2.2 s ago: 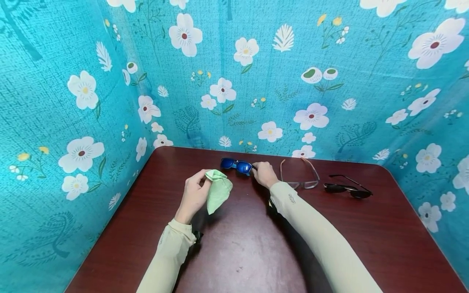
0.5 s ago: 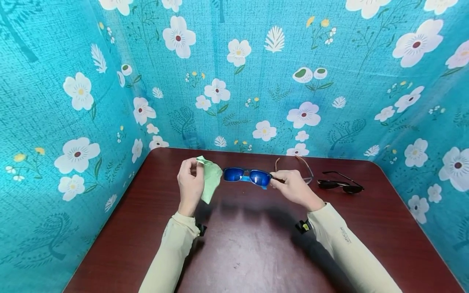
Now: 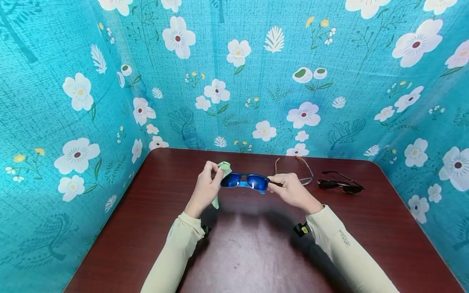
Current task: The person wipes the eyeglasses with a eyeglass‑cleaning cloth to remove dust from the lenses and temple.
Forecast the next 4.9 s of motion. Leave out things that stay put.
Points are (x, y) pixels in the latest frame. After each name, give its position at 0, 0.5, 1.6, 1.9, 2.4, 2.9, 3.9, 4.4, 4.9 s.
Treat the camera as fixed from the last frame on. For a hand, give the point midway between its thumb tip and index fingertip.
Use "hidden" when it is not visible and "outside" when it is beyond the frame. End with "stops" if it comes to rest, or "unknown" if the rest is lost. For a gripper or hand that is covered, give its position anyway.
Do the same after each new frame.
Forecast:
blue-framed sunglasses: (245, 181) (246, 183) (247, 181) (248, 181) (249, 180) (250, 179) (254, 176) stops
light green cleaning cloth: (221, 177) (229, 182) (231, 180) (231, 180) (233, 179) (230, 181) (241, 175) (242, 176) (243, 178)
left hand: (224, 171) (237, 185) (239, 184) (239, 184) (238, 180) (232, 171) (248, 183) stops

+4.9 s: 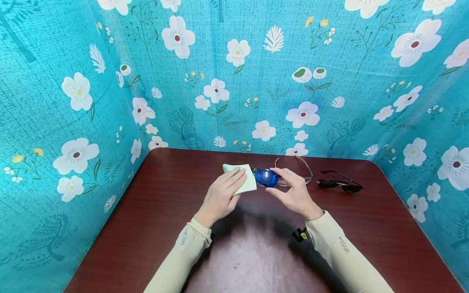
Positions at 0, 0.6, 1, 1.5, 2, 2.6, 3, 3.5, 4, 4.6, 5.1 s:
light green cleaning cloth: (243, 177) (242, 175) (243, 177) (240, 178) (239, 177) (239, 178) (239, 179) (234, 171) (248, 177) (258, 182) (256, 178)
left hand: (246, 182) (248, 177) (250, 181) (246, 180) (244, 179) (244, 178) (244, 180) (240, 169) (259, 179) (272, 187) (272, 180)
right hand: (273, 181) (273, 180) (272, 181) (272, 180) (279, 172) (279, 173) stops

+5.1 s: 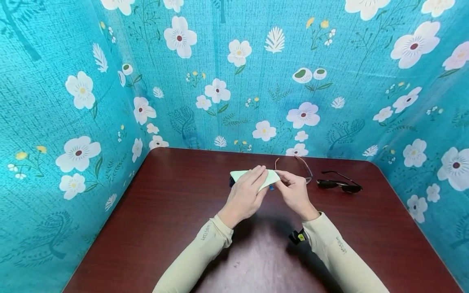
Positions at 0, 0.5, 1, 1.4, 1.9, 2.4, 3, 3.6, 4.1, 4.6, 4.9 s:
blue-framed sunglasses: (254, 180) (253, 180) (256, 180) (259, 179) (258, 180) (257, 182) (257, 178) (251, 175) (248, 175) stops
light green cleaning cloth: (256, 177) (259, 182) (262, 182) (254, 179) (255, 180) (252, 187) (250, 183) stops
left hand: (272, 180) (274, 189) (276, 189) (265, 184) (260, 180) (256, 181) (255, 176) (254, 173) (251, 172) stops
right hand: (277, 174) (276, 175) (279, 175) (281, 173) (277, 175) (271, 174) (265, 182) (267, 184) stops

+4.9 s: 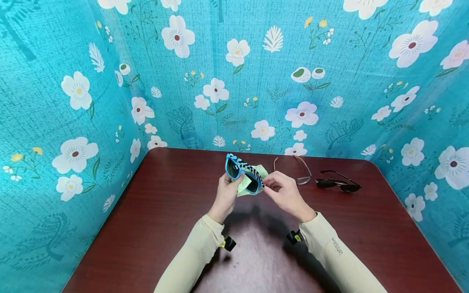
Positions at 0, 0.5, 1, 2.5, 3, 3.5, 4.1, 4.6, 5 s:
blue-framed sunglasses: (244, 173) (246, 175) (246, 176) (249, 180) (253, 183) (253, 182) (254, 179) stops
light green cleaning cloth: (248, 181) (249, 183) (248, 186) (235, 182) (230, 178) stops
left hand: (248, 171) (251, 173) (252, 174) (237, 171) (238, 169) (242, 172) (239, 168) stops
right hand: (267, 184) (267, 182) (268, 185) (277, 181) (280, 181) (280, 181) (282, 176) (285, 174) (285, 174)

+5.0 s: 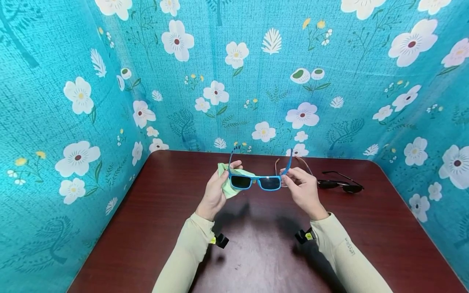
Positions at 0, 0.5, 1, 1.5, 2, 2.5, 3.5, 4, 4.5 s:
blue-framed sunglasses: (256, 180) (258, 184) (255, 189) (253, 189) (254, 190) (254, 192) (253, 194) (257, 192) (256, 196)
left hand: (237, 166) (229, 166) (226, 163) (227, 165) (239, 178) (238, 183) (234, 168) (237, 175) (234, 165)
right hand: (285, 175) (285, 180) (282, 184) (279, 185) (280, 184) (279, 185) (276, 188) (280, 184) (278, 187)

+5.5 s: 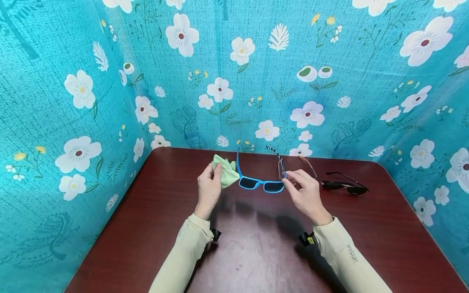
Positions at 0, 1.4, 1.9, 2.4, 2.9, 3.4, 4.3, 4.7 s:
light green cleaning cloth: (225, 171) (245, 187) (249, 185) (245, 179) (246, 181) (249, 182) (251, 183) (255, 183)
left hand: (227, 168) (255, 189) (261, 187) (257, 182) (258, 183) (261, 184) (265, 181) (272, 185)

